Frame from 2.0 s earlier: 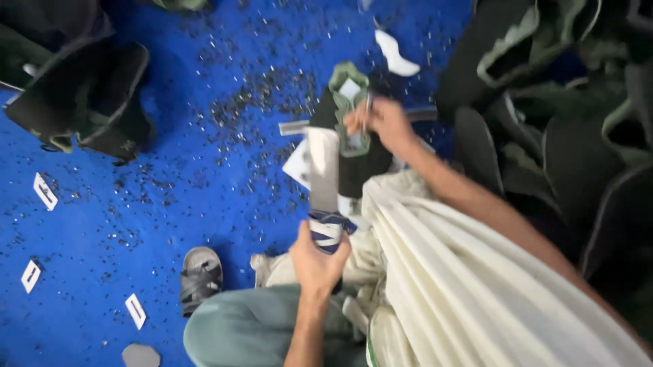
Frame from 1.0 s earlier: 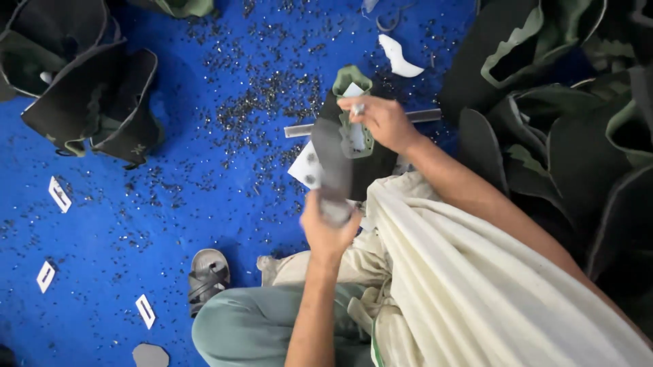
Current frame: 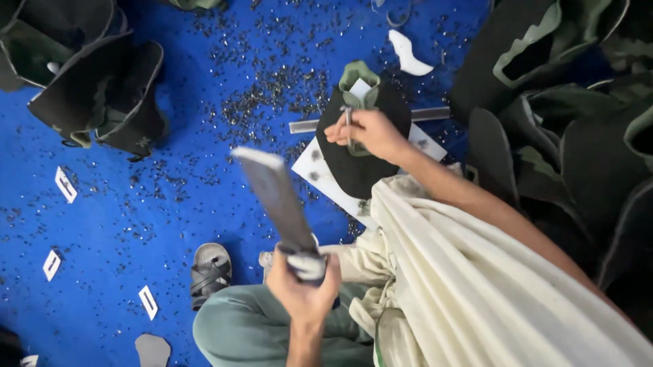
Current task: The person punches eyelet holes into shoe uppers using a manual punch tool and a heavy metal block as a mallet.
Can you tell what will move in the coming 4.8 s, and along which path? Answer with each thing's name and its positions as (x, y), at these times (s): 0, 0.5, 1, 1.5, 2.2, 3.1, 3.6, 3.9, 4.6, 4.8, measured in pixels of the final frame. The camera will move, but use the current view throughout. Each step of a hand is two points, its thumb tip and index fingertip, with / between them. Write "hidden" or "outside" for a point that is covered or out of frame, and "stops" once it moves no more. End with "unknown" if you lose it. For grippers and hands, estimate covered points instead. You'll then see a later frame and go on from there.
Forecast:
flat metal bar mallet with cloth-wrapped handle: (284, 219) (333, 196) (338, 184) (316, 211) (325, 183) (323, 259) stops
slim metal hole punch: (348, 124) (352, 140) (349, 134) (345, 127) (365, 85) (459, 54) (520, 45) (412, 91) (404, 133) (402, 142)
black shoe upper with green trim: (518, 51) (518, 51) (518, 51) (518, 51) (518, 51) (518, 51) (532, 24) (387, 125) (352, 147) (377, 46)
left hand: (333, 254)/(310, 251) (351, 229)/(331, 225) (345, 225)/(325, 218) (343, 217)/(327, 210) (349, 214)/(332, 209) (314, 221)/(283, 196) outside (396, 169)/(438, 152) (333, 143)/(316, 142) (337, 53)/(334, 33)
right hand: (340, 130)/(337, 132) (350, 144)/(341, 141) (353, 138)/(337, 132) (345, 127)/(335, 124) (355, 84)/(353, 88) (438, 66)/(435, 50) (510, 39)/(523, 34) (414, 84)/(424, 75) (393, 154)/(388, 139) (399, 51)/(393, 32)

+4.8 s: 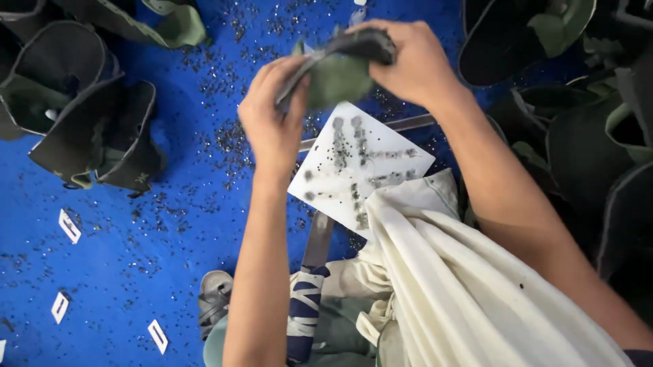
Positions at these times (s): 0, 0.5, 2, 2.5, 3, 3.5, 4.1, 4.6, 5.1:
flat metal bar mallet with cloth-wrapped handle: (309, 280) (309, 280) (345, 201) outside (273, 219) (323, 197) (332, 196) (303, 227) (262, 241)
slim metal hole punch: (384, 152) (384, 171) hidden (351, 134) (355, 112) (365, 103) (356, 112) (347, 115) (331, 141)
black shoe upper with green trim: (339, 67) (351, 149) stops
left hand: (305, 76)/(300, 58) (336, 211)/(354, 180) (357, 244)/(333, 233) (328, 309)/(283, 315) (332, 256)/(303, 255) (345, 237)/(325, 230) (349, 230)/(328, 219) (341, 209)/(314, 201) (325, 275)/(296, 273)
right hand: (369, 67)/(361, 50) (394, 176)/(378, 157) (351, 167)/(338, 161) (346, 140)/(344, 142) (352, 110)/(347, 112) (352, 107)/(348, 109) (347, 104)/(343, 105) (342, 115)/(336, 108) (326, 145)/(325, 148)

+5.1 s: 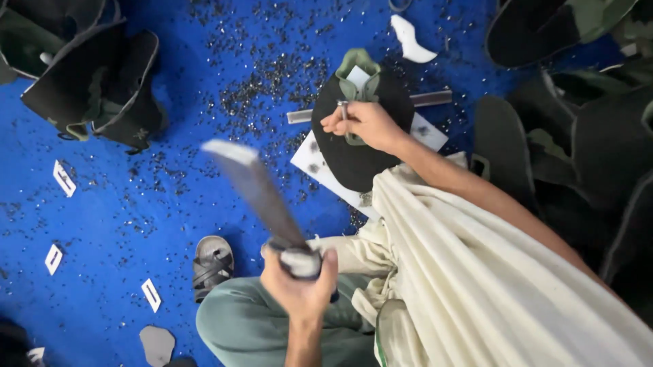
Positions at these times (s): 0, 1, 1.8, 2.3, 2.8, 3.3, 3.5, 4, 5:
flat metal bar mallet with cloth-wrapped handle: (267, 214) (285, 288) (297, 186) (321, 178) (335, 142) (322, 253) stops
slim metal hole punch: (344, 116) (341, 120) (353, 73) (354, 81) (447, 33) outside (522, 22) (400, 98) hidden
black shoe upper with green trim: (361, 120) (361, 120) (361, 120) (361, 120) (361, 120) (361, 120) (370, 95) hidden hidden
black shoe upper with green trim: (549, 22) (549, 22) (549, 22) (549, 22) (549, 22) (549, 22) outside (398, 85) (362, 111)
left hand: (331, 254)/(300, 250) (334, 240)/(313, 235) (338, 228)/(311, 223) (341, 212)/(321, 205) (352, 200)/(325, 182) (326, 197)/(298, 173) (340, 88)/(319, 77) (379, 155)/(335, 106) (350, 170)/(367, 144)
right hand: (338, 120)/(337, 123) (339, 126)/(328, 122) (347, 75)/(343, 82) (344, 79)/(339, 83) (344, 93)/(339, 87) outside (503, 20)/(532, 2) (381, 100)/(400, 86) (407, 143)/(384, 124)

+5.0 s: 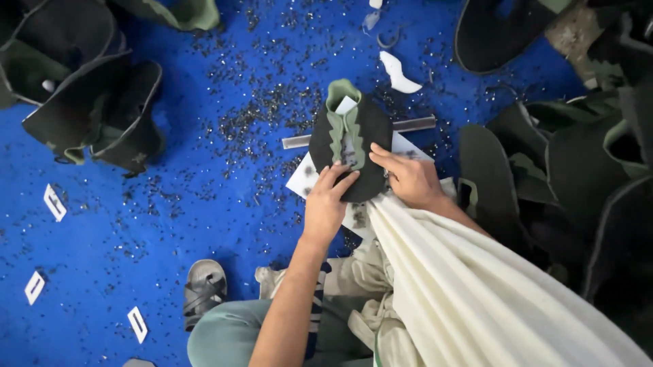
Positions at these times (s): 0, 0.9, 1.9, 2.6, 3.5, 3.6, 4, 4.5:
slim metal hole punch: hidden hidden hidden hidden hidden (452, 221) (436, 205) (473, 200)
black shoe upper with green trim: (350, 141) (354, 138) (354, 155) stops
left hand: (341, 195)/(356, 171) (339, 152)/(311, 130) (428, 303)/(422, 276) (396, 296)/(392, 290) (355, 213)/(365, 184) (354, 213)/(365, 183) (359, 217)/(369, 187) (359, 217)/(370, 187)
right hand: (394, 169)/(372, 152) (381, 148)/(391, 108) (396, 147)/(403, 110) (396, 150)/(404, 116) (430, 230)/(429, 222) (439, 235)/(446, 231) (423, 217)/(422, 219) (458, 206)/(456, 208)

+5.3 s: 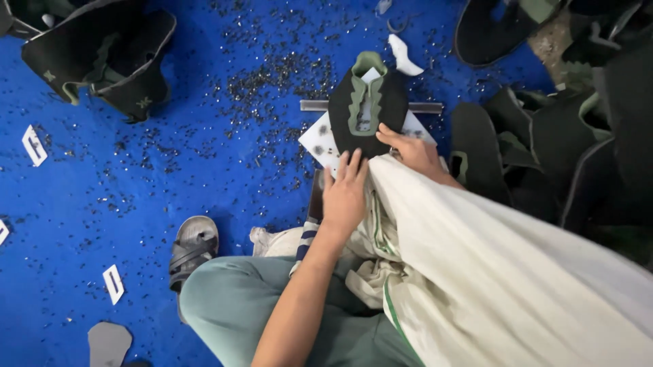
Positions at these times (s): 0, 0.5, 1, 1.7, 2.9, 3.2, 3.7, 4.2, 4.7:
flat metal bar mallet with cloth-wrapped handle: (310, 226) (310, 226) (310, 226) (310, 226) (321, 214) (323, 236) (348, 175) (299, 158) (336, 144)
slim metal hole punch: (394, 152) (392, 144) (393, 135) (391, 152) (367, 112) (364, 112) (365, 126) (366, 98) (380, 86)
left hand: (359, 193)/(359, 164) (378, 251)/(377, 234) (426, 267)/(417, 237) (397, 261)/(395, 250) (320, 249)/(294, 212) (329, 267)/(305, 238) (360, 202)/(336, 183) (346, 217)/(319, 214) (344, 202)/(322, 193)
right hand: (393, 153)/(379, 131) (394, 148)/(378, 127) (393, 154)/(377, 135) (396, 150)/(381, 133) (363, 112)/(362, 110) (362, 115)/(361, 115) (366, 127)/(353, 117) (362, 102)/(359, 107) (377, 82)/(371, 87)

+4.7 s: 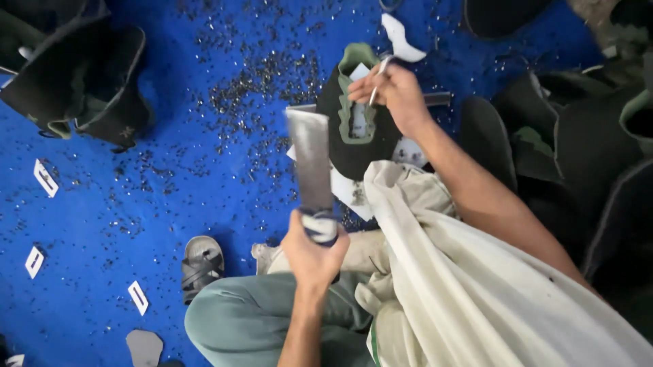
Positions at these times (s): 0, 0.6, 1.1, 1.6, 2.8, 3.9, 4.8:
flat metal bar mallet with cloth-wrapped handle: (313, 181) (325, 166) (343, 154) (266, 298) (301, 180) (328, 166) (271, 310)
slim metal hole punch: (379, 80) (383, 66) (373, 79) (365, 67) (352, 81) (353, 73) (348, 60)
left hand: (342, 224)/(318, 216) (349, 215)/(326, 204) (356, 198)/(327, 179) (343, 212)/(313, 200) (334, 231)/(310, 223) (340, 211)/(321, 203) (327, 217)/(288, 221)
right hand: (375, 75)/(369, 82) (375, 60)/(370, 69) (374, 76)/(363, 72) (360, 71)/(355, 73) (346, 85)/(341, 92) (345, 77)/(336, 78) (345, 67)/(339, 68)

